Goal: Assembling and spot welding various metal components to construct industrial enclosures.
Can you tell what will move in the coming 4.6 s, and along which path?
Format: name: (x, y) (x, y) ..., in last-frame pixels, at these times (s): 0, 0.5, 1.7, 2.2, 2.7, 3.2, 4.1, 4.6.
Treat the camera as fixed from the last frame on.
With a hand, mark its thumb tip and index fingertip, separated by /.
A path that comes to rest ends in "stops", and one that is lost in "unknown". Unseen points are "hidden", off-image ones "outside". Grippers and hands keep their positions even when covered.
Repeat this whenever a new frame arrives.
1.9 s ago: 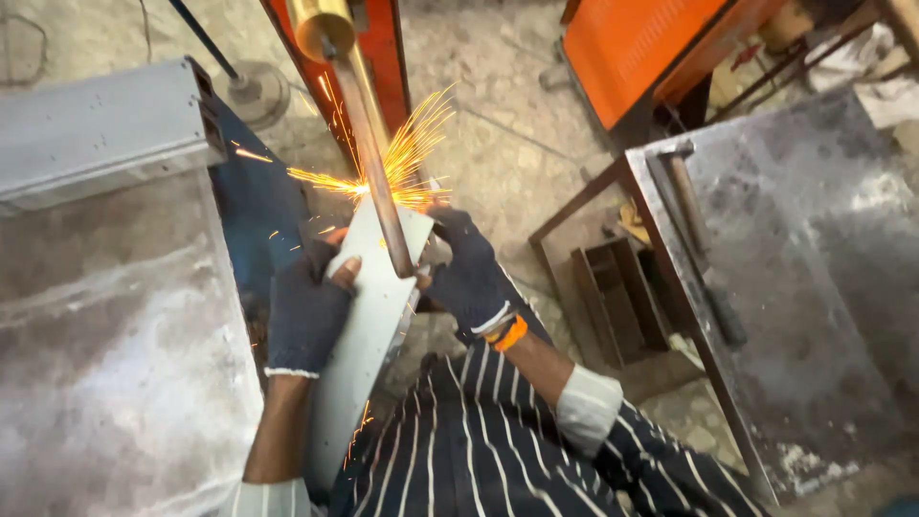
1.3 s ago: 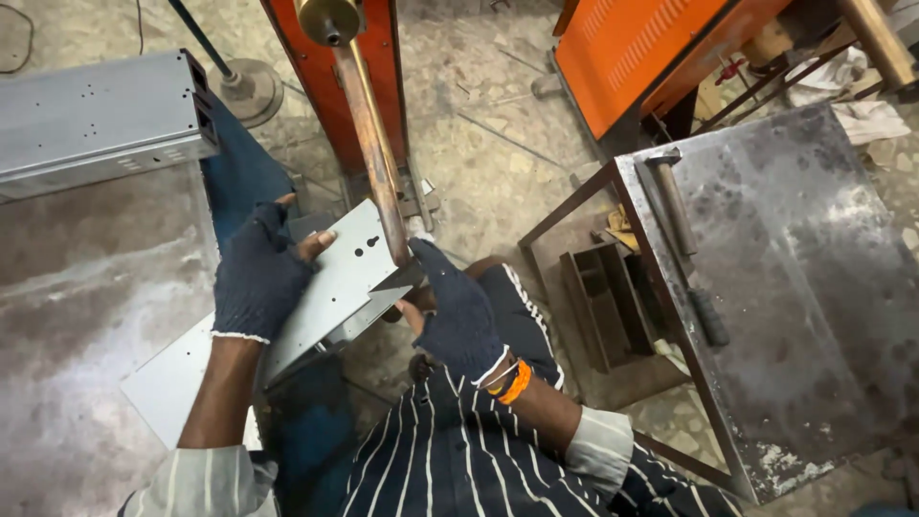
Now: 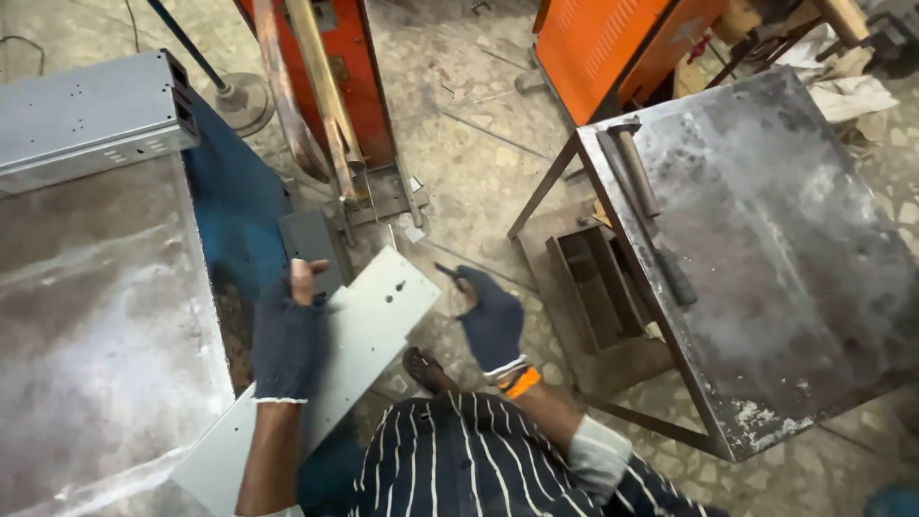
grey rectangular metal enclosure frame: (327, 366) (407, 383) (720, 297) (812, 203) (833, 189) (860, 187) (858, 186) (852, 180)
small flat metal strip: (448, 271) (506, 312) (538, 118) (624, 173) (647, 178) (634, 173) (676, 192) hidden
left hand: (295, 261)/(321, 268) (491, 326)/(485, 297) (549, 120)/(552, 136) (635, 179)/(630, 202) (659, 185)/(650, 208) (649, 180)/(639, 200) (695, 203)/(679, 216) (687, 190)/(673, 201)
right hand: (462, 283)/(461, 270) (526, 310)/(517, 300) (752, 224)/(792, 228) (830, 132)/(856, 135) (872, 140)/(902, 118) (894, 132)/outside (904, 129)/outside (838, 99)/(854, 82)

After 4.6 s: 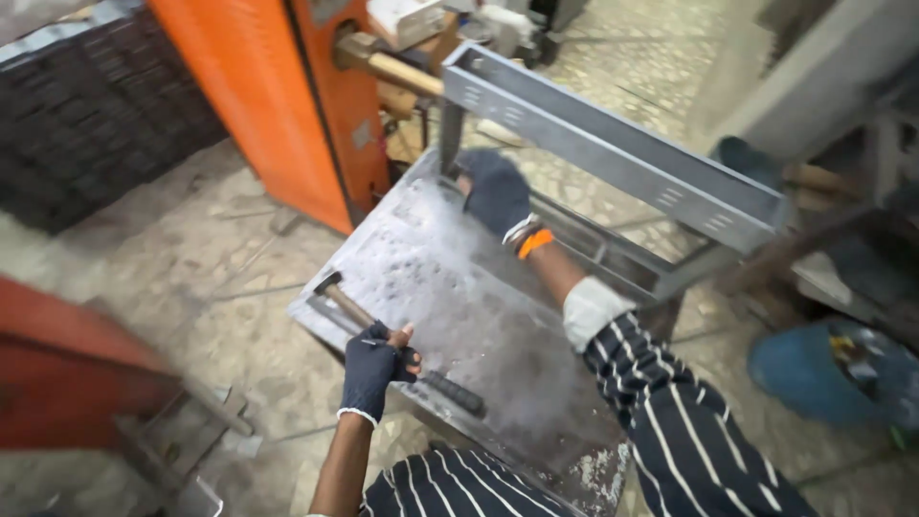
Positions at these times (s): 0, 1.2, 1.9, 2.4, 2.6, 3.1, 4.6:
left hand: (406, 328)/(406, 342) outside outside outside outside outside outside
right hand: (463, 179)/(461, 161) outside outside outside (277, 489)/(274, 500) outside outside

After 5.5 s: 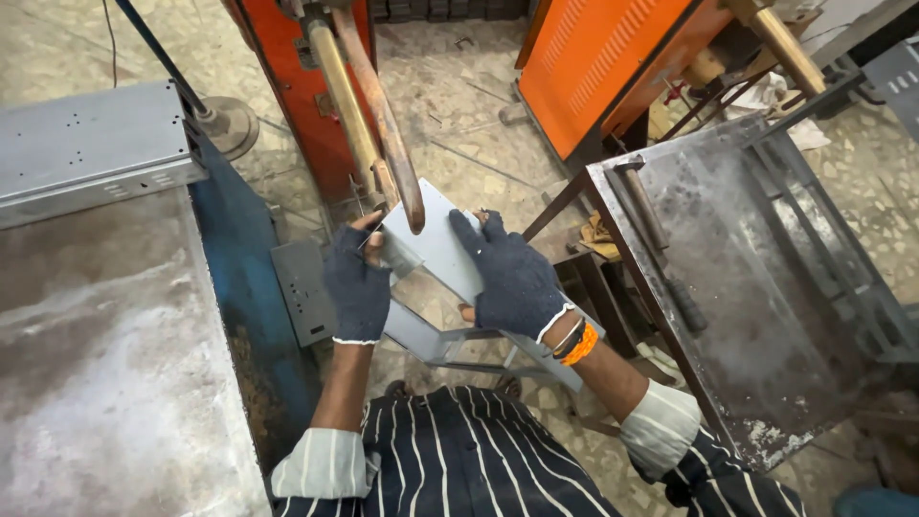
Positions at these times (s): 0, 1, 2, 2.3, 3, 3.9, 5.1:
grey rectangular metal enclosure frame: (471, 287) (464, 292) (485, 284) (489, 282) (490, 283) (490, 270) (490, 274)
left hand: (378, 232)/(375, 213) (384, 223)/(386, 203) (386, 226)/(383, 205) (390, 230)/(388, 212) (389, 227)/(387, 211) (439, 257)/(390, 208) (414, 241)/(385, 214)

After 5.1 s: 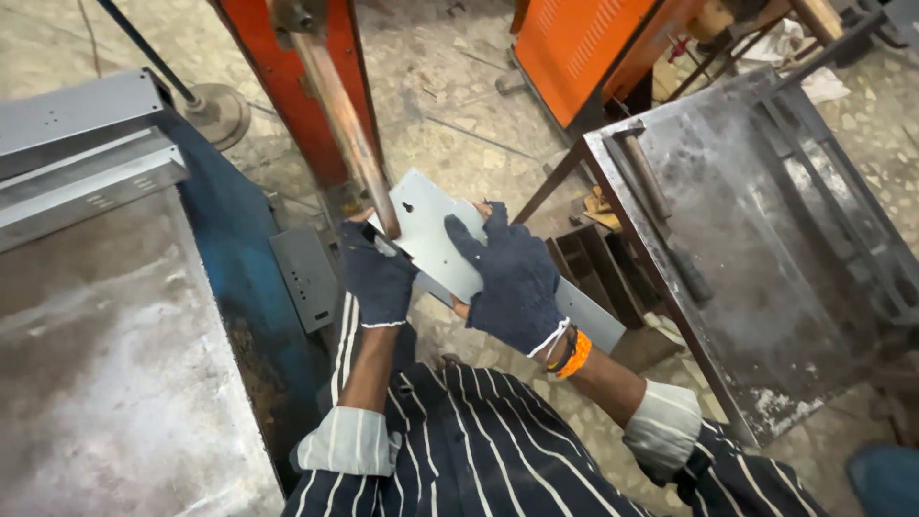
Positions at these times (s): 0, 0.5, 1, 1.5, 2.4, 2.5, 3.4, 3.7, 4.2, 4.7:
grey rectangular metal enclosure frame: (485, 270) (477, 262) (481, 268) (503, 243) (503, 249) (504, 250) (513, 251) (508, 254) (493, 284) (451, 316)
left hand: (405, 238)/(373, 212) (398, 225)/(370, 198) (412, 255)/(370, 200) (445, 250)/(376, 233) (441, 253)/(370, 227) (441, 255)/(374, 228) (441, 260)/(372, 224) (442, 259)/(371, 225) (429, 269)/(381, 219) (418, 278)/(385, 221)
right hand: (457, 300)/(448, 218) (443, 292)/(437, 211) (455, 292)/(440, 212) (495, 274)/(442, 212) (489, 283)/(444, 220) (489, 289)/(446, 228) (490, 280)/(448, 222) (488, 287)/(446, 226) (475, 314)/(452, 245) (438, 310)/(468, 212)

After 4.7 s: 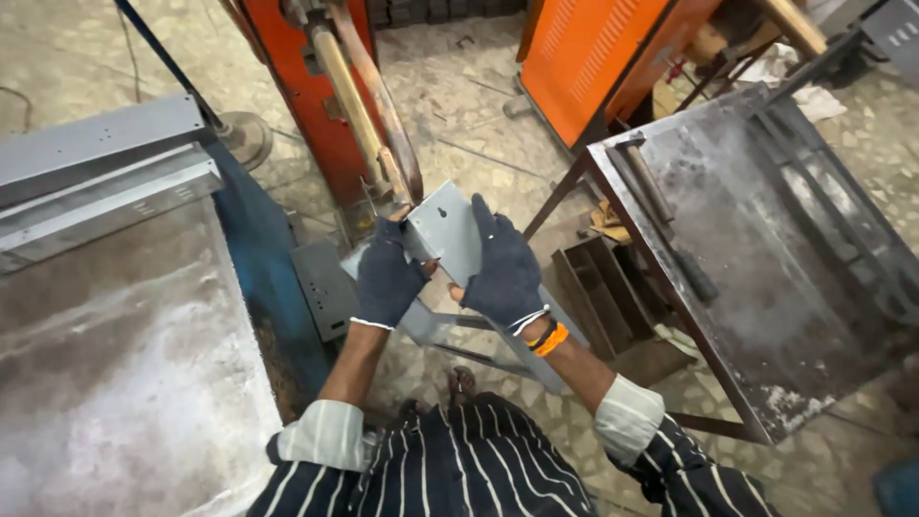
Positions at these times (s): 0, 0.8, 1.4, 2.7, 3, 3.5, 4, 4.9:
grey rectangular metal enclosure frame: (467, 294) (547, 361) (542, 353) (464, 321) (485, 336) (457, 346) (437, 343) (414, 390)
small flat metal strip: hidden hidden (392, 264) hidden (527, 273) (430, 272) (326, 271) (391, 283)
left hand: (435, 262)/(405, 207) (430, 320)/(436, 305) (381, 283)/(392, 300) (492, 314)/(496, 278) (510, 313)/(510, 297) (478, 348)/(487, 318) (301, 282)/(307, 298) (374, 300)/(384, 317)
right hand: (454, 289)/(482, 194) (499, 362)/(519, 274) (568, 404)/(637, 280) (546, 347)/(561, 326) (518, 353)/(526, 330) (498, 351)/(503, 335) (513, 345)/(513, 332) (494, 305)/(480, 277)

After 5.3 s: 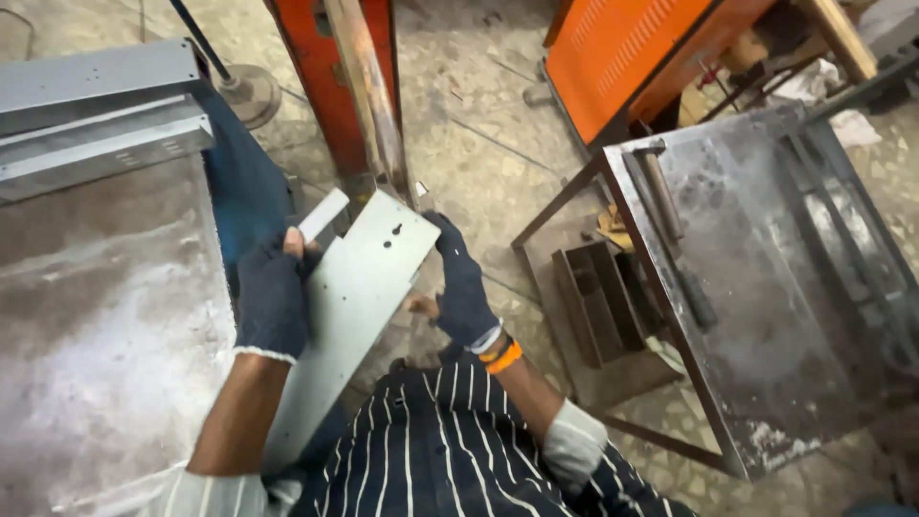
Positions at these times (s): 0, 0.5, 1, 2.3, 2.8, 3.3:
grey rectangular metal enclosure frame: (333, 327) (339, 267) (355, 277) (383, 283) stops
small flat metal strip: (322, 215) (321, 157) (346, 192) (459, 196) (465, 177) (469, 165)
left hand: (292, 231)/(312, 242) (295, 168)/(314, 188) (316, 199)/(331, 213) (380, 213)/(368, 185) (384, 210)/(373, 187) (383, 199)/(370, 181)
right hand: (402, 299)/(434, 220) (395, 219)/(426, 157) (402, 234)/(430, 163) (485, 197)/(478, 183) (460, 174)/(452, 162) (449, 194)/(447, 152)

